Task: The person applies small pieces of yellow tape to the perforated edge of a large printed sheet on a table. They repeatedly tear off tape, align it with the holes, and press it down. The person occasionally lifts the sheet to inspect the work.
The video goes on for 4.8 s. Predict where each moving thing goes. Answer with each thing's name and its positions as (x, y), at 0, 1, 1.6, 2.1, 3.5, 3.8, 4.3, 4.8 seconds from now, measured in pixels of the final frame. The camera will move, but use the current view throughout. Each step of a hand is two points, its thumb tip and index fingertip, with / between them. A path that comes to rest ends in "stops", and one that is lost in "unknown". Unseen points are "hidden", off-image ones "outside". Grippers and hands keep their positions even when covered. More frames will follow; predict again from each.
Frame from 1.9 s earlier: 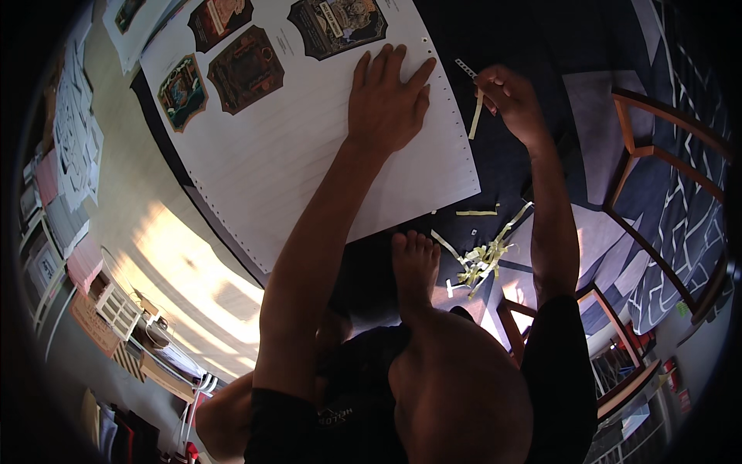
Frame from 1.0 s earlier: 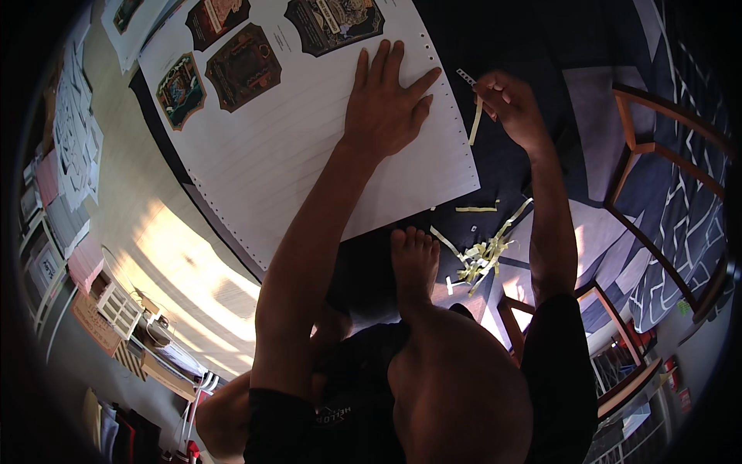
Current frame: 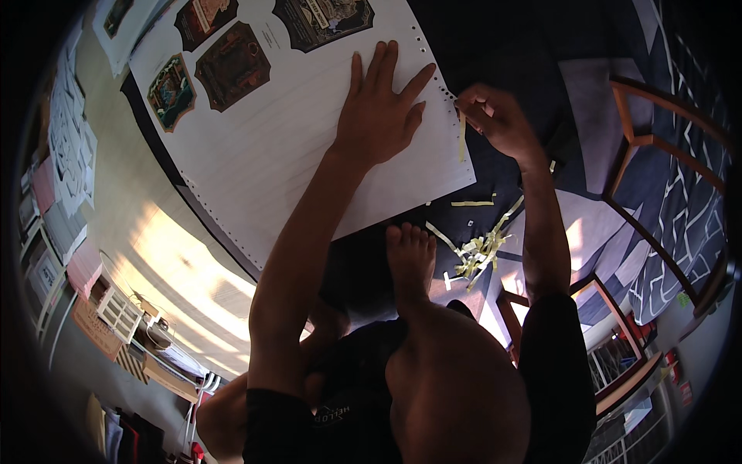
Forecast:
clear tape strip with dark dots: (450, 95) (455, 107) (468, 100) (454, 115) (434, 166) (426, 176) (413, 169) (399, 165)
yellow tape backing strip: (463, 136) (464, 145) (475, 134) (461, 153) (430, 204) stops
left hand: (422, 104)/(435, 70) (425, 113)/(439, 83) (427, 123)/(445, 99) (433, 134)/(449, 108) (414, 157)/(424, 150) (413, 170)/(418, 157) (402, 174)/(399, 150) (392, 175)/(386, 153)
right hand: (460, 106)/(457, 109) (462, 113)/(458, 116) (472, 108)/(468, 108) (455, 117)/(455, 120) (434, 186)/(428, 155) (434, 189)/(426, 153) (412, 190)/(407, 183) (428, 219)/(433, 217)

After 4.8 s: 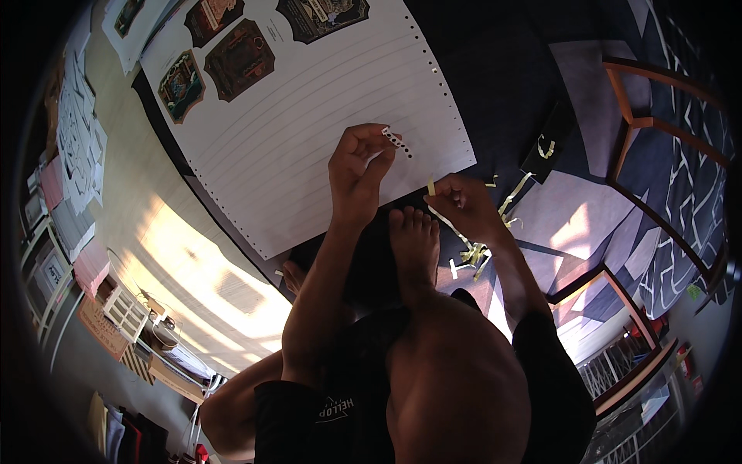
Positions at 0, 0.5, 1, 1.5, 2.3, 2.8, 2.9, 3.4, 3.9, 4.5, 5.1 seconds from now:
clear tape strip with dark dots: (398, 143) (417, 147) (428, 151) (458, 114) (454, 118) (453, 117) (453, 117) (454, 118) (457, 124) (458, 127) (461, 134)
left hand: (391, 152)/(385, 131) (402, 159)/(400, 133) (414, 170)/(414, 136) (432, 133)/(438, 103) (436, 132)/(439, 100) (437, 130)/(439, 98) (436, 131)/(441, 99) (435, 131)/(452, 105) (435, 136)/(448, 106) (436, 139)/(455, 113) (439, 146)/(454, 119)
right hand: (429, 201)/(435, 199) (460, 177)/(463, 168) (440, 168)/(438, 163) (464, 128)/(462, 127) (460, 129)/(457, 129) (460, 127)/(456, 127) (459, 127)/(456, 126) (462, 124)/(457, 125) (464, 134)/(460, 134) (464, 132)/(462, 135) (470, 140)/(466, 142)

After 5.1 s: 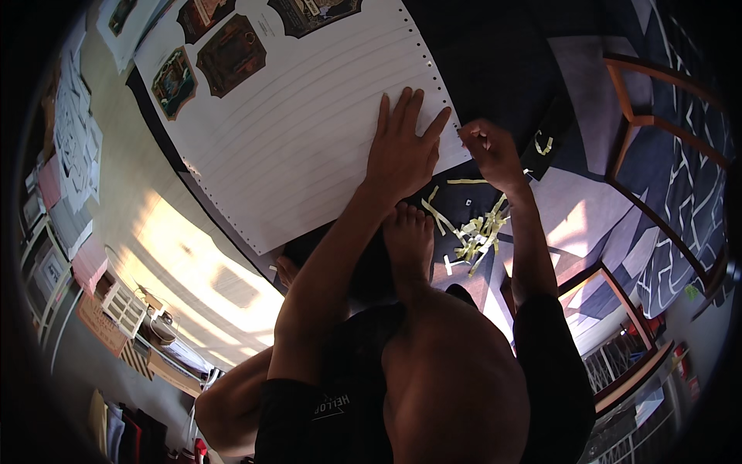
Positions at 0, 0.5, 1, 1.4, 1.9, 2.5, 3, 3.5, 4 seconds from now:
clear tape strip with dark dots: (457, 129) (458, 128) (460, 138) (462, 139) (461, 144) (460, 151) (459, 154) stops
left hand: (433, 141)/(449, 114) (437, 147)/(457, 123) (431, 148)/(443, 115) (436, 154)/(454, 127) (443, 162)/(461, 137) (454, 156)/(448, 133) (456, 160)/(448, 138) (456, 162)/(450, 141) (455, 168)/(452, 141)
right hand: (465, 136)/(461, 137) (464, 135)/(459, 135) (469, 147)/(463, 144) (469, 143)/(465, 143) (481, 137)/(480, 135) (470, 176)/(461, 148) (466, 174)/(466, 148) (475, 169)/(472, 143) (467, 164)/(461, 162)

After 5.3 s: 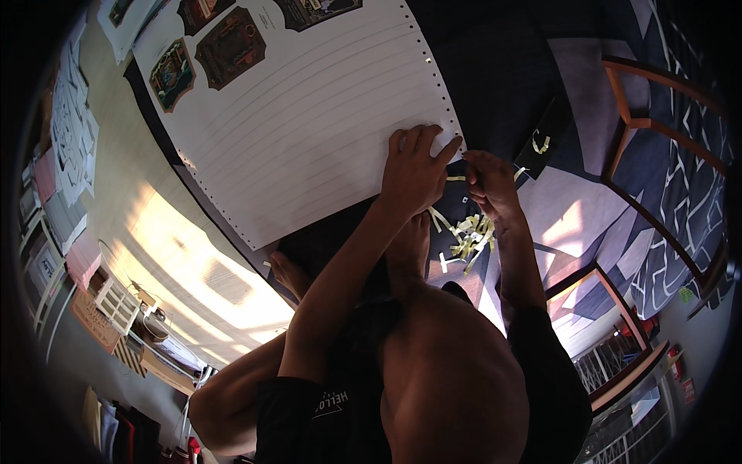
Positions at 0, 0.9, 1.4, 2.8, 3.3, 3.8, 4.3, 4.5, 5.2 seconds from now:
clear tape strip with dark dots: (463, 153) (463, 154) (464, 154) hidden (502, 157) (538, 157) hidden hidden hidden
left hand: (441, 166)/(454, 141) (444, 168)/(460, 146) (443, 169)/(460, 145) (445, 178)/(463, 153) (441, 181)/(459, 155) (452, 180)/(465, 152) (448, 184)/(463, 156) (448, 184)/(462, 155) (442, 177)/(448, 145)
right hand: (469, 154)/(465, 160) (469, 154)/(463, 158) (470, 154)/(463, 158) (471, 159)/(467, 161) (506, 165)/(504, 160) (541, 166)/(540, 162) (527, 163)/(530, 159) (529, 161)/(531, 159) (471, 155)/(473, 146)

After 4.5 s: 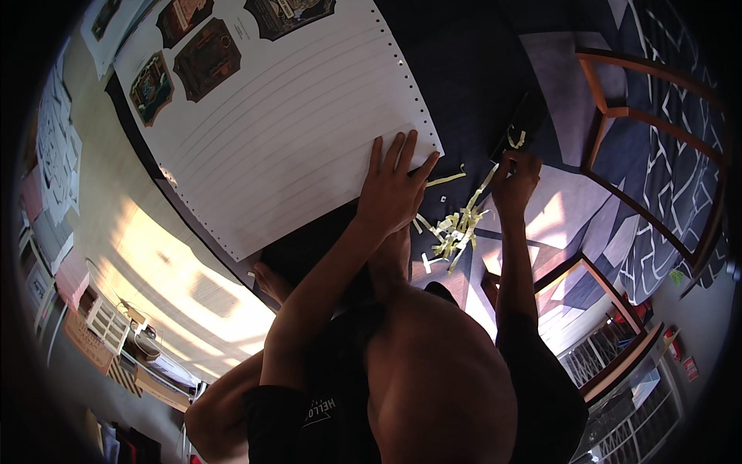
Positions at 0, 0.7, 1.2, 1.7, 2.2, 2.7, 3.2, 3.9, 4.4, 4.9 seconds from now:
left hand: (425, 184)/(437, 155) (419, 178)/(423, 146) stops
right hand: (506, 157)/(507, 154) (446, 154)/(448, 145) (441, 152)/(438, 144) (445, 146)/(440, 141) (448, 147)/(448, 143) (443, 144)/(445, 141) (433, 141)/(451, 128) (435, 131)/(452, 130) (383, 16)/(394, 16) (426, 91)/(427, 90)

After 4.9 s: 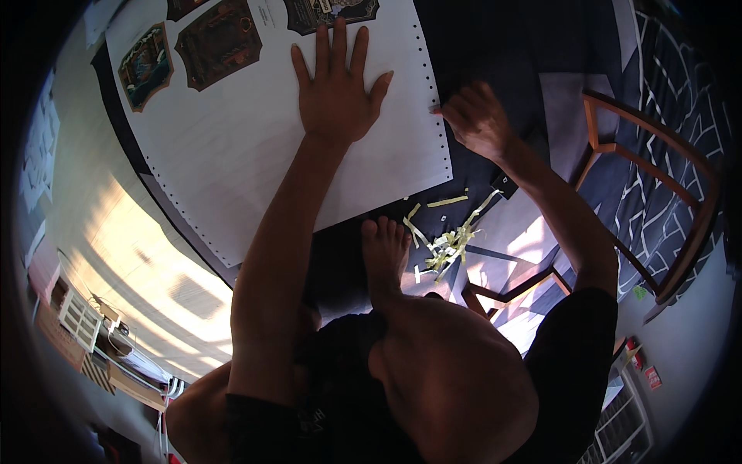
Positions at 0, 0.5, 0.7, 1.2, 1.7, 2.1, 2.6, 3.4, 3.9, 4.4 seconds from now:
left hand: (387, 72)/(364, 31) (388, 73)/(367, 29) (387, 72)/(364, 29) (389, 75)/(364, 31) (386, 73)/(364, 30) (385, 74)/(364, 30) (365, 72)/(347, 22) (144, 126)/(137, 107) (157, 122)/(146, 97) (154, 125)/(140, 100)
right hand: (445, 113)/(447, 113) (452, 175)/(456, 172) (455, 177)/(462, 177) (426, 27)/(428, 26) (446, 121)/(455, 121) (454, 184)/(462, 184) (442, 184)/(450, 206) (170, 148)/(172, 138) (162, 143)/(158, 139) (183, 164)/(177, 166)

